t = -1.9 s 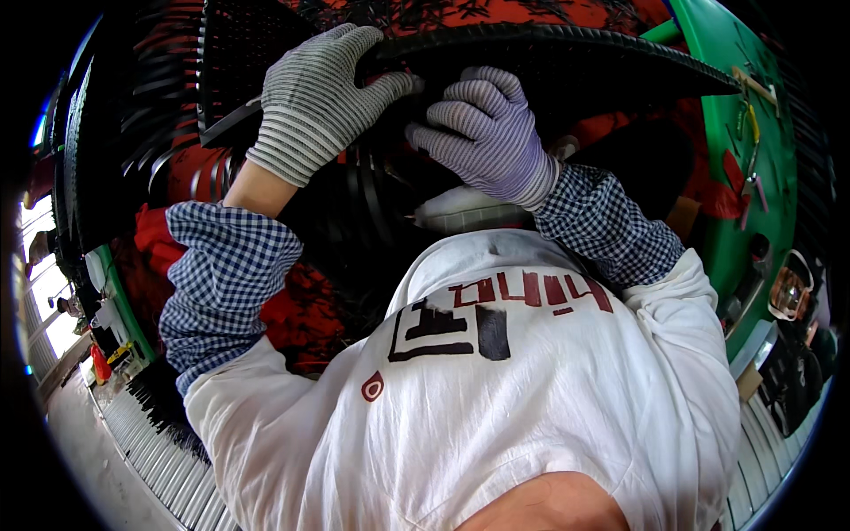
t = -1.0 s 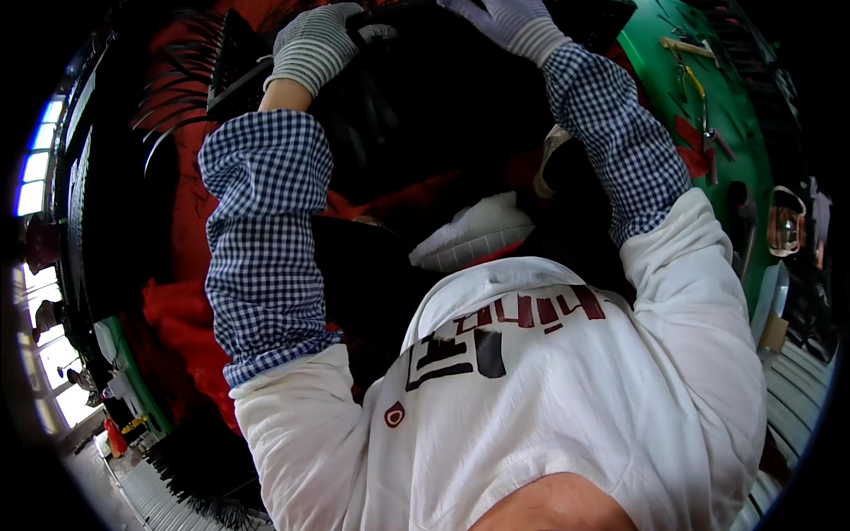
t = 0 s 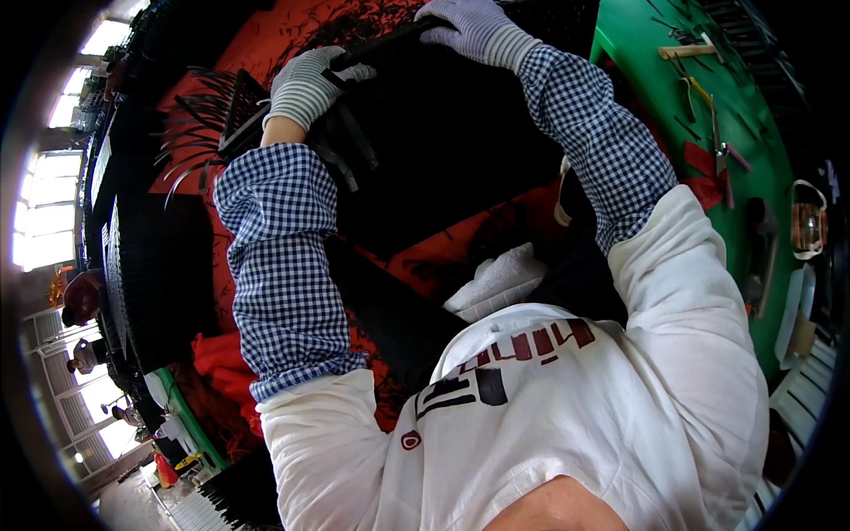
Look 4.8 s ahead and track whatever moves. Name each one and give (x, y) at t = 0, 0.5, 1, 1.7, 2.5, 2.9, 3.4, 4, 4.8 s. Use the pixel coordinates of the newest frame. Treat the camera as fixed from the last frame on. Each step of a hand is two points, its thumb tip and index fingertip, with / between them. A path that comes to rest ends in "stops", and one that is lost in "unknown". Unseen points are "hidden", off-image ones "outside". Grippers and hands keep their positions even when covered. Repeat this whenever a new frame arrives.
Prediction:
black woven rattan frame: (432, 119) (430, 124) (417, 151) (395, 168) (381, 187) (370, 195) (372, 191) (427, 176) (447, 167)
curved metal weaving tool: (716, 130) (716, 130) (716, 130) (716, 130) (716, 130) (716, 130) (716, 130) (716, 130) (681, 97)
left hand: (371, 69)/(335, 55) (369, 81)/(339, 72) (375, 123)/(336, 107) (359, 163)/(334, 145) (349, 183)/(329, 161) (345, 193)/(329, 169) (337, 188)/(327, 169) (333, 189)/(331, 170) (334, 190)/(331, 175)
right hand: (423, 39)/(424, 18) (439, 28)/(420, 25) (428, 84)/(421, 64) (404, 122)/(399, 102) (397, 146)/(390, 127) (391, 156)/(381, 136) (400, 145)/(387, 125) (690, 87)/(693, 81) (678, 101)/(687, 98)

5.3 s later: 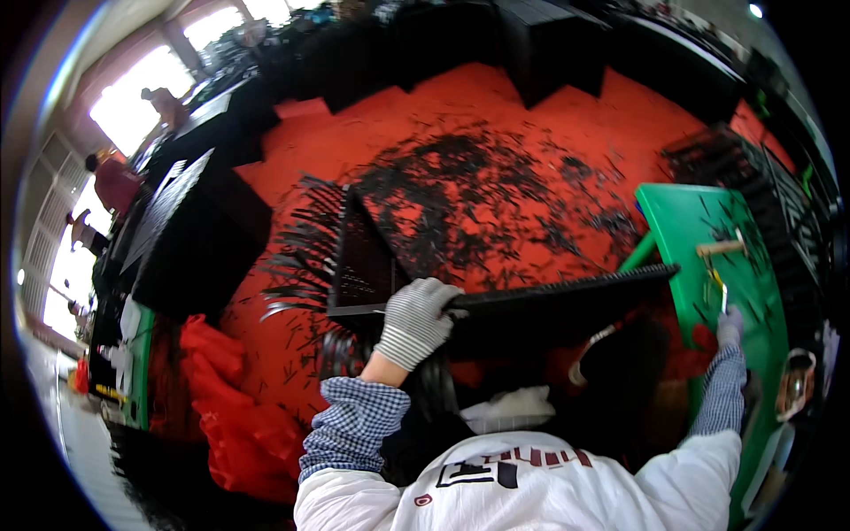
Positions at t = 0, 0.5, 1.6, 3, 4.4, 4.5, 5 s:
black woven rattan frame: (491, 323) (515, 326) (485, 321) (486, 327) (488, 323) stops
curved metal weaving tool: (724, 300) (703, 219) (497, 320) (503, 316) (507, 309) (509, 311) (526, 292)
left hand: (456, 308)/(452, 290) (462, 305)/(462, 284) (471, 310)/(458, 271) (456, 303)/(455, 286) (453, 308)/(463, 280) (454, 310)/(464, 281) (460, 303)/(454, 277)
right hand: (719, 306)/(722, 304) (704, 230)/(701, 218) (522, 331)/(517, 315) (527, 324)/(523, 304) (547, 304)/(543, 287) (545, 308)/(541, 291) (521, 297)/(528, 282)

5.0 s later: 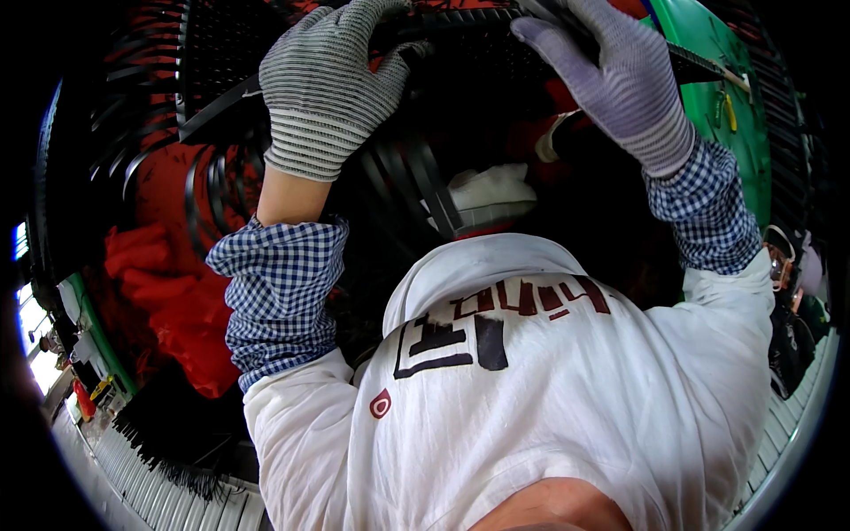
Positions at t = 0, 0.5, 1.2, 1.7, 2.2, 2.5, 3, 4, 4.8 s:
black woven rattan frame: (465, 66) (450, 56) (451, 71) (460, 52) (442, 64) (429, 59) (424, 52) (379, 42) (371, 38)
curved metal weaving tool: (547, 12) hidden hidden (405, 139) (489, 60) (484, 53) (482, 26) (431, 13) (451, 4)
left hand: (400, 49)/(385, 6) (396, 40)/(373, 7) (397, 43)/outside (381, 53)/(378, 5) (411, 54)/(392, 12) (367, 62)/(401, 22) (388, 73)/(386, 60) (347, 45)/(324, 16) (307, 28)/(303, 17)
right hand: (523, 28)/(530, 10) (409, 23)/(442, 11) (405, 12)/(401, 10) (424, 128)/(404, 101) (457, 81)/(445, 59) (452, 67)/(445, 51) (441, 28)/(435, 22) (404, 35)/(389, 27) (412, 30)/(397, 22)

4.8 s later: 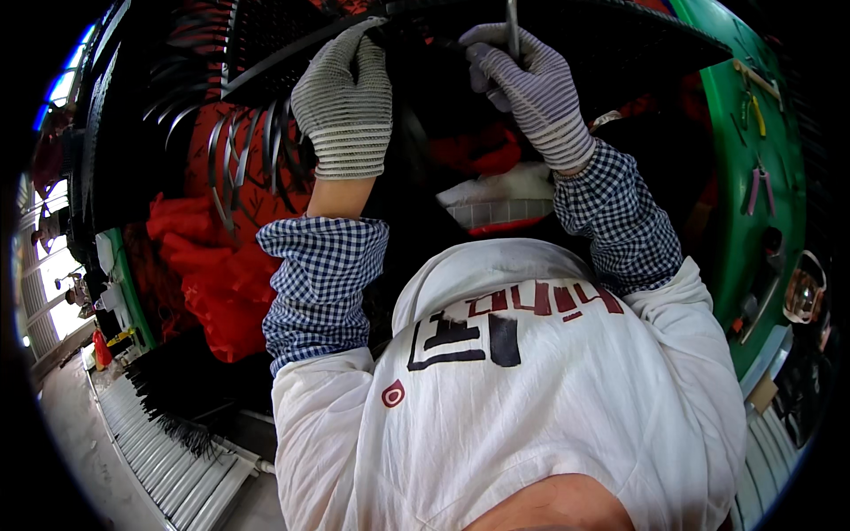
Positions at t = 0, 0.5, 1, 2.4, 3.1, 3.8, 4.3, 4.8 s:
black woven rattan frame: (436, 56) (444, 64) (431, 55) (442, 62) (431, 59) (416, 83) (416, 87) (430, 86)
left hand: (375, 39)/(371, 27) (429, 63)/(418, 54) (396, 34)/(381, 16) (405, 25)/(414, 30) (407, 35)/(408, 27) (391, 47)/(394, 37) stops
right hand: (475, 54)/(461, 43) (467, 41)/(457, 35) (439, 29)/(433, 21) (448, 37)/(446, 20) (445, 35)/(442, 13) (413, 27)/(389, 11) (395, 34)/(370, 22) (396, 23)/(382, 21)

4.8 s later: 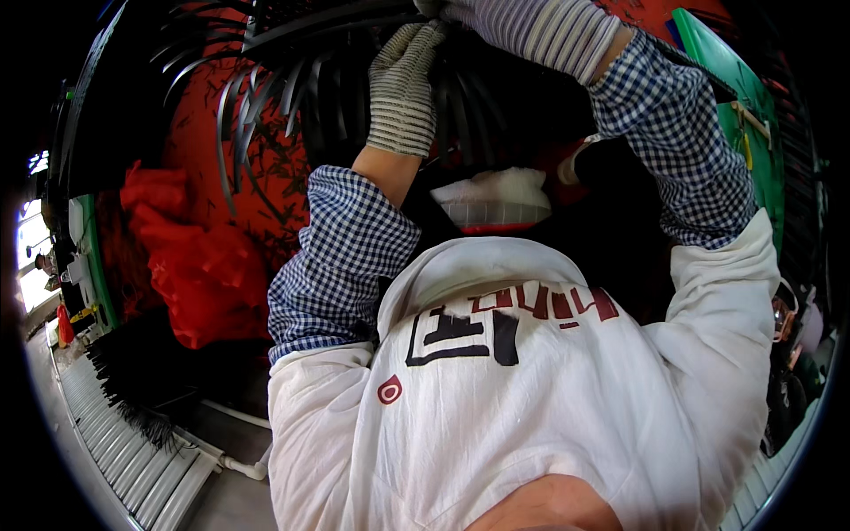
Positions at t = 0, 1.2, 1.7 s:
black woven rattan frame: (465, 73) (523, 70) (516, 70)
left hand: (428, 32)/(435, 21) outside outside
right hand: (450, 6)/(437, 0) outside outside

